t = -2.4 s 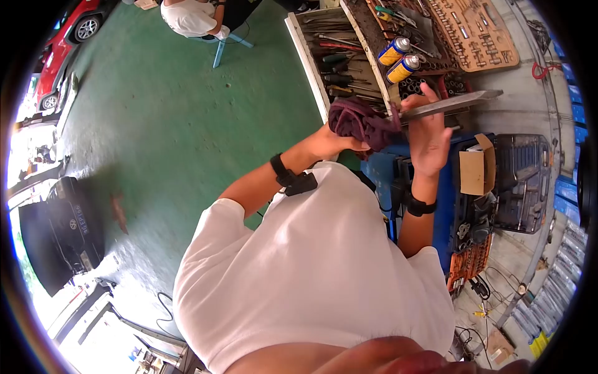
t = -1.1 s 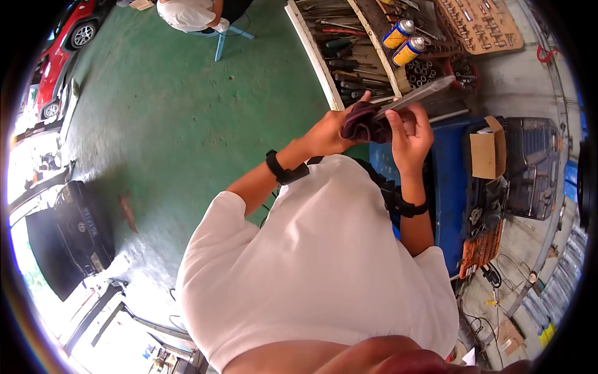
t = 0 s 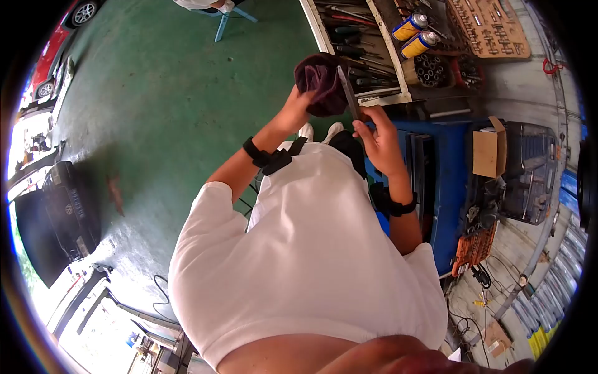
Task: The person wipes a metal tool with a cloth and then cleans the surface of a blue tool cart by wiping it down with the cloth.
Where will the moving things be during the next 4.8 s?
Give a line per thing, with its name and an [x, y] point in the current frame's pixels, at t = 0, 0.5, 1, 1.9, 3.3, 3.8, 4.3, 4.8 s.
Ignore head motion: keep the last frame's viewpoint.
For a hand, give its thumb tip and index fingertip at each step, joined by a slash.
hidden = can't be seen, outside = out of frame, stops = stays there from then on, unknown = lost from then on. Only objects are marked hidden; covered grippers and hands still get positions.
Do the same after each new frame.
long flat metal tool: [351, 99] [348, 100] [354, 99] [338, 120] [391, 109] [412, 96] [415, 111] [414, 126]
maroon cloth: [321, 84] [332, 88] [333, 86] [321, 78] [372, 75] [401, 110] [410, 117] [392, 106]
left hand: [320, 92]/[326, 72] [316, 89]/[323, 77] [302, 85]/[327, 62] [307, 53]/[328, 64] [357, 57]/[370, 53] [389, 84]/[406, 81] [400, 88]/[422, 96] [386, 71]/[401, 83]
right hand: [355, 122]/[356, 113] [352, 123]/[353, 114] [359, 121]/[361, 113] [356, 127]/[355, 113] [409, 150]/[407, 160] [432, 142]/[425, 157] [431, 156]/[429, 166] [426, 166]/[437, 171]

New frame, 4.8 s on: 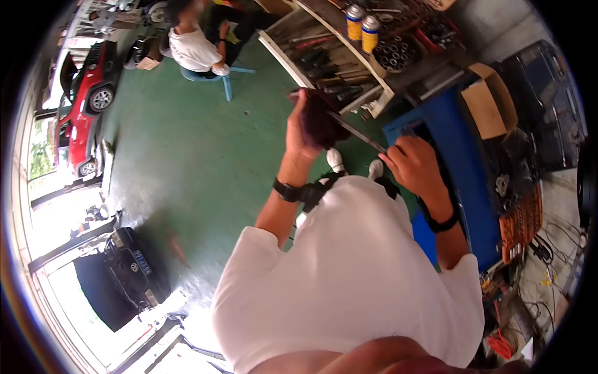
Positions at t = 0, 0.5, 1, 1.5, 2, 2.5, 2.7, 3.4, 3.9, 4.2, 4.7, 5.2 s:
long flat metal tool: [348, 125] [370, 123] [367, 117] [401, 154] [420, 155] [382, 109] [372, 122] [352, 106] [332, 86] [342, 79] [347, 84] [349, 81]
maroon cloth: [321, 118] [345, 124] [390, 146] [375, 147] [402, 150] [396, 141] [376, 134] [361, 125] [345, 115] [331, 105] [324, 101] [325, 98]
left hand: [299, 92]/[319, 93] [310, 98]/[340, 102] [374, 117]/[400, 124] [354, 121]/[378, 127] [374, 124]/[410, 121] [390, 122]/[396, 121] [364, 119]/[376, 109] [355, 109]/[361, 104] [348, 98]/[353, 102] [343, 97]/[340, 103] [337, 99]/[330, 101] [335, 98]/[328, 98]
right hand: [382, 157]/[396, 158] [413, 141]/[420, 158] [418, 152]/[416, 170] [434, 180]/[438, 185] [449, 173]/[450, 190] [418, 156]/[415, 173] [418, 164]/[420, 181] [395, 138]/[401, 158] [353, 116]/[362, 122] [357, 105]/[361, 113] [347, 85]/[343, 90] [342, 79]/[338, 85]

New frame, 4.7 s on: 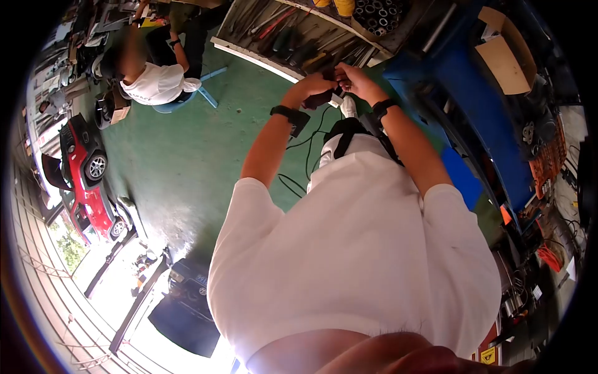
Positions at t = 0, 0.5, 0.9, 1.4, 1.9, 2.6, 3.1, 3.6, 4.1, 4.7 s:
long flat metal tool: [338, 64] [338, 57] [332, 53] [335, 46] [336, 49] hidden hidden hidden hidden hidden
maroon cloth: [321, 92] [319, 86] [307, 78] [296, 98] [310, 96] [313, 99] [341, 88] [451, 85] [507, 163] [509, 164]
left hand: [335, 85]/[328, 89] [331, 83]/[322, 83] [312, 80]/[305, 78] [299, 92]/[295, 94] [309, 89]/[306, 95] [313, 91]/[309, 93] [338, 83]/[343, 80] [443, 103]/[446, 81] [437, 48]/[432, 29] [474, 74]/[466, 53]
right hand: [339, 64]/[337, 72] [329, 57]/[328, 65] [321, 51]/[322, 59] [327, 41]/[329, 47] [332, 38]/[334, 43] [329, 37]/[336, 49] [343, 104]/[340, 68] [454, 95]/[459, 78] [505, 173]/[512, 163] [505, 161]/[508, 163]

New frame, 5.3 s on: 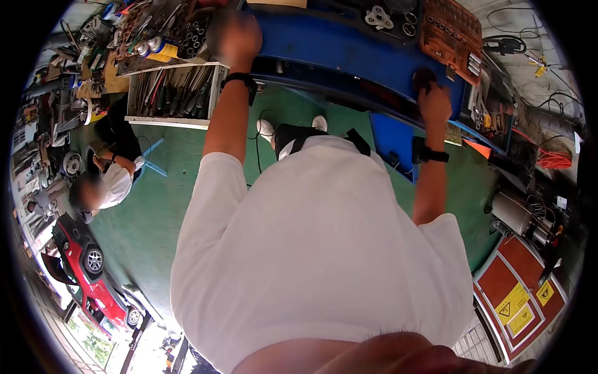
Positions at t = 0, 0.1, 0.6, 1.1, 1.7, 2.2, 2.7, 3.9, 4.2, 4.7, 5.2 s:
maroon cloth: [424, 80] [410, 75] [426, 91] [408, 96] [406, 98] [408, 96] [408, 96] [263, 37] [255, 41] [272, 49] [312, 76]
left hand: [253, 29]/[247, 17] [252, 28]/[246, 17] [255, 20]/[244, 9] [255, 18]/[244, 8] [253, 21]/[242, 10] [255, 18]/[245, 8] [253, 20]/[243, 10] [269, 53]/[257, 23] [275, 54]/[262, 28] [282, 68]/[272, 41] [309, 79]/[293, 58]
right hand: [423, 88]/[429, 82] [405, 81]/[413, 82] [427, 98]/[432, 88] [414, 104]/[414, 90] [412, 107]/[413, 92] [415, 101]/[413, 88] [415, 99]/[414, 87] [374, 78]/[376, 68] [369, 105]/[368, 98] [346, 94]/[348, 87] [308, 107]/[319, 64]

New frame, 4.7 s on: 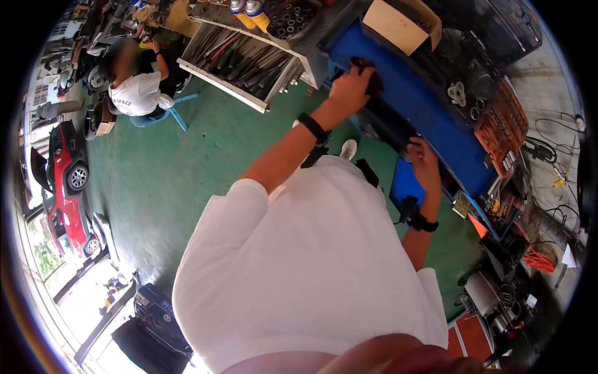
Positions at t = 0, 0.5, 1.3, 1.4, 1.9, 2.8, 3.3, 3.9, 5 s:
maroon cloth: [368, 77] [390, 117] [463, 163] [461, 158] [417, 107] [418, 111] [464, 164] [402, 235] [437, 240]
blue tool cart door: [406, 185] [406, 185] [406, 185] [406, 185] [406, 185] [406, 185] [406, 185] [406, 185] [413, 199]
left hand: [368, 97]/[371, 70] [387, 119]/[380, 94] [345, 66]/[334, 42] [344, 58]/[331, 41] [334, 53]/[332, 43] [337, 56]/[331, 44] [374, 148]/[376, 135] [381, 245]/[395, 218] [407, 230]/[401, 220]
right hand: [410, 146]/[412, 140] [378, 143]/[404, 114] [455, 160]/[467, 158] [455, 152]/[466, 154] [409, 113]/[424, 100] [408, 117]/[423, 104] [457, 166]/[474, 159] [400, 231]/[412, 218] [434, 247]/[439, 235]

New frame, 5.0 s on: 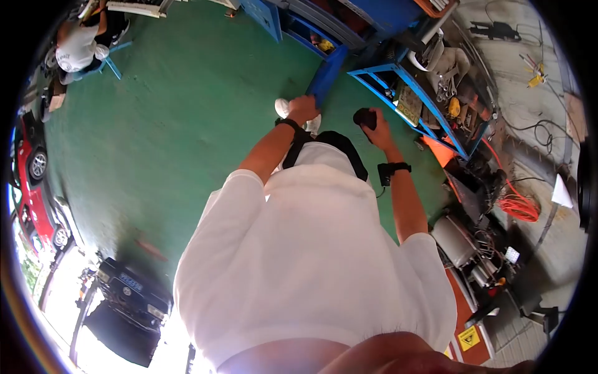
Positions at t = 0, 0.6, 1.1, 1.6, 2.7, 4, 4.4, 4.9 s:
maroon cloth: [364, 119] [325, 77] [327, 91] [335, 84] [440, 45] [447, 15] [438, 47] [420, 9]
blue tool cart door: [326, 78] [307, 88] [310, 93] [316, 91] hidden hidden hidden hidden
left hand: [320, 113]/[311, 101] [301, 108]/[291, 104] [306, 109]/[295, 103] [309, 114]/[302, 110] [398, 42]/[393, 31] [393, 39]/[389, 31] [394, 45]/[389, 32] [394, 55]/[377, 29]
right hand: [361, 128]/[367, 112] [324, 85]/[322, 69] [333, 93]/[324, 83] [342, 87]/[331, 76] [435, 45]/[438, 33] [446, 20]/[448, 8] [438, 47]/[435, 36] [427, 17]/[422, 12]

